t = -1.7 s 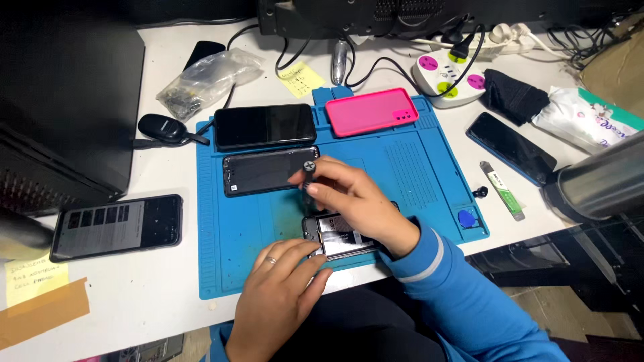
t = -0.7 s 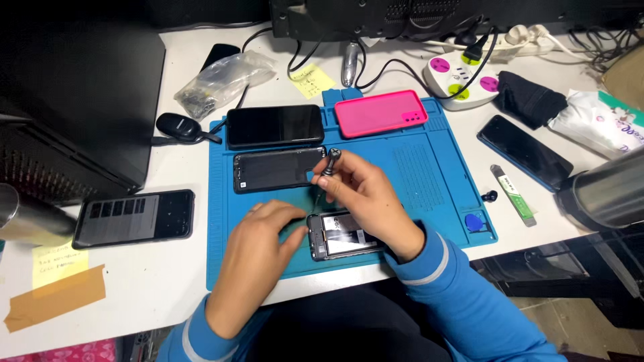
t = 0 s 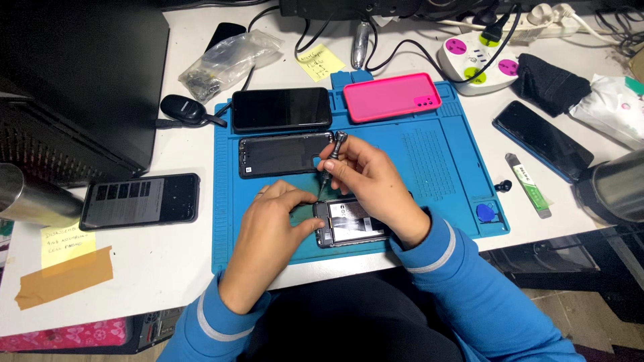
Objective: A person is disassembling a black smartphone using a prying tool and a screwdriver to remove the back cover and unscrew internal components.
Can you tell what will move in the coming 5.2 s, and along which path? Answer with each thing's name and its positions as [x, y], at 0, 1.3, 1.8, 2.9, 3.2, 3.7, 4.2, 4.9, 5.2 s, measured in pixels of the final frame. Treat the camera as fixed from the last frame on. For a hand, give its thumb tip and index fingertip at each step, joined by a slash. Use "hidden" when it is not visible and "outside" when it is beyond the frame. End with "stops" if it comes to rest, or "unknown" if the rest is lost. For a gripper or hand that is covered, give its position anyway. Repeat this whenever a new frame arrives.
right hand: [325, 162]/[320, 156] [325, 156]/[333, 162] [323, 160]/[326, 160] [323, 173]/[312, 168] [320, 179]/[320, 172] [330, 164]/[324, 161] [326, 164]/[319, 160] [327, 157]/[328, 161] [329, 155]/[329, 159]

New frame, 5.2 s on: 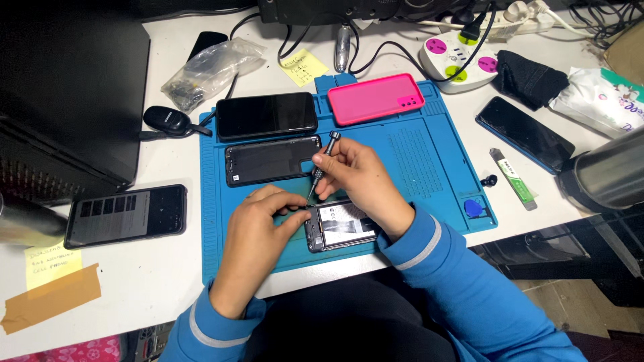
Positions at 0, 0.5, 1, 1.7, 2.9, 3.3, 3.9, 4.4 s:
metal precision screwdriver: [322, 164] [331, 154] [325, 163] [322, 170] [321, 171] [321, 171] [321, 178] [317, 179]
left hand: [307, 217]/[306, 204] [261, 202]/[268, 199] [294, 223]/[292, 207] [304, 235]/[301, 210] [302, 234]/[301, 210] [302, 234]/[301, 211] [308, 236]/[302, 209] [311, 248]/[303, 211]
right hand: [315, 159]/[316, 162] [326, 145]/[325, 145] [318, 155]/[317, 155] [318, 168]/[314, 165] [316, 169]/[312, 167] [315, 170]/[311, 168] [312, 182]/[311, 182] [311, 181]/[308, 179]

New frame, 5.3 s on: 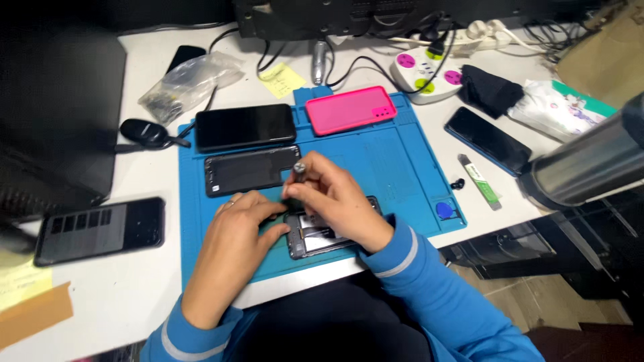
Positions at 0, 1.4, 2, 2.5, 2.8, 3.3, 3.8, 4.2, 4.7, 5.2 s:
metal precision screwdriver: [295, 184] [295, 186] [292, 182] [303, 183] [311, 179] [309, 180] [311, 175] [313, 174] [320, 167] [318, 169]
left hand: [288, 232]/[286, 208] [288, 216]/[289, 212] [290, 217]/[291, 211] [289, 218]/[291, 209] [288, 218]/[292, 211] [287, 218]/[292, 211] [288, 218]/[293, 212] [288, 217]/[293, 213] [258, 205]/[262, 200] [230, 195]/[238, 195]
right hand: [287, 185]/[294, 186] [290, 186]/[285, 184] [292, 181]/[281, 175] [295, 192]/[292, 181] [312, 176]/[302, 166] [312, 176]/[301, 169] [312, 166]/[306, 168] [315, 163]/[309, 168] [327, 157]/[316, 157] [324, 161]/[315, 157]

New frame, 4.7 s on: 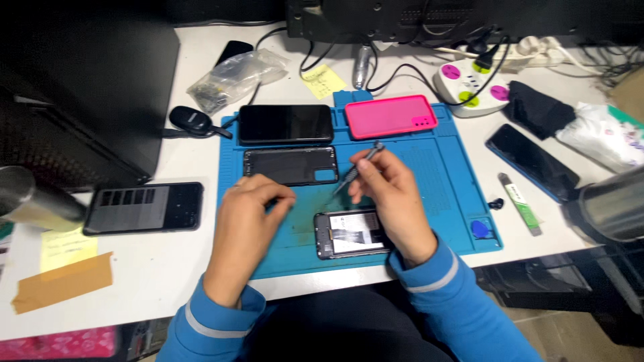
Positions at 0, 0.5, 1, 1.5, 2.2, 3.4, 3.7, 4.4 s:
metal precision screwdriver: [355, 171] [354, 173] [339, 193] [334, 195] [331, 202] [331, 203] [328, 200] [326, 201]
left hand: [291, 202]/[295, 197] [266, 188]/[273, 190] [306, 246]/[307, 218] stops
right hand: [363, 162]/[353, 161] [361, 166]/[352, 161] [333, 193]/[328, 187] [328, 197]/[323, 192] [330, 203]/[315, 197] [319, 214]/[323, 179] [329, 195]/[316, 191] [330, 202]/[322, 191]

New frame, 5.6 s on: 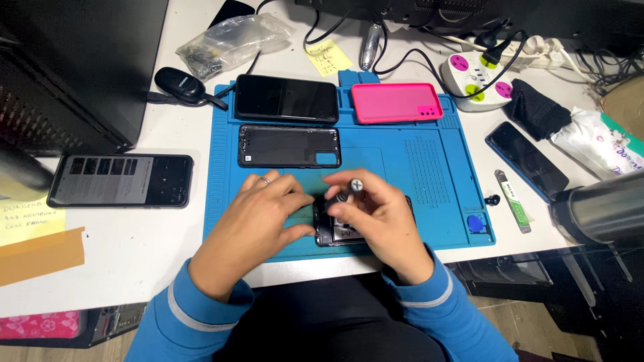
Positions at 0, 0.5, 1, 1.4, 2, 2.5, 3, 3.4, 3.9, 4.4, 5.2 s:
metal precision screwdriver: [342, 197] [358, 195] [347, 211] [341, 185] [345, 192] [345, 188] [344, 180] [345, 184] [344, 187] [343, 190] [350, 180]
right hand: [328, 209]/[328, 182] [346, 201]/[350, 190] [341, 218]/[333, 205] [338, 190]/[331, 183] [342, 198]/[334, 187] [342, 194]/[334, 186] [348, 176]/[338, 176] [346, 186]/[337, 182] [343, 189]/[333, 183] [343, 194]/[334, 188] [353, 179]/[342, 176]

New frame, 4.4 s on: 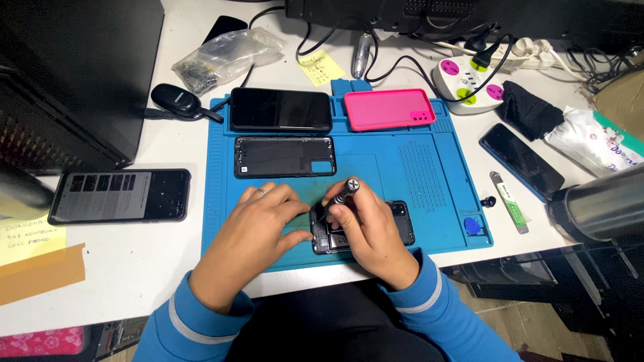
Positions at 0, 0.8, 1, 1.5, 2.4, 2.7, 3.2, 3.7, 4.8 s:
metal precision screwdriver: [338, 199] [345, 188] [344, 190] [338, 203] [331, 201] [328, 205] [343, 203] [342, 207] [338, 193]
right hand: [338, 203]/[329, 197] [348, 187]/[337, 184] [346, 190]/[334, 186] [338, 207]/[325, 202] [329, 205]/[321, 202] [323, 216]/[322, 203] [345, 204]/[339, 198] [341, 211]/[335, 204] [342, 188]/[336, 188]

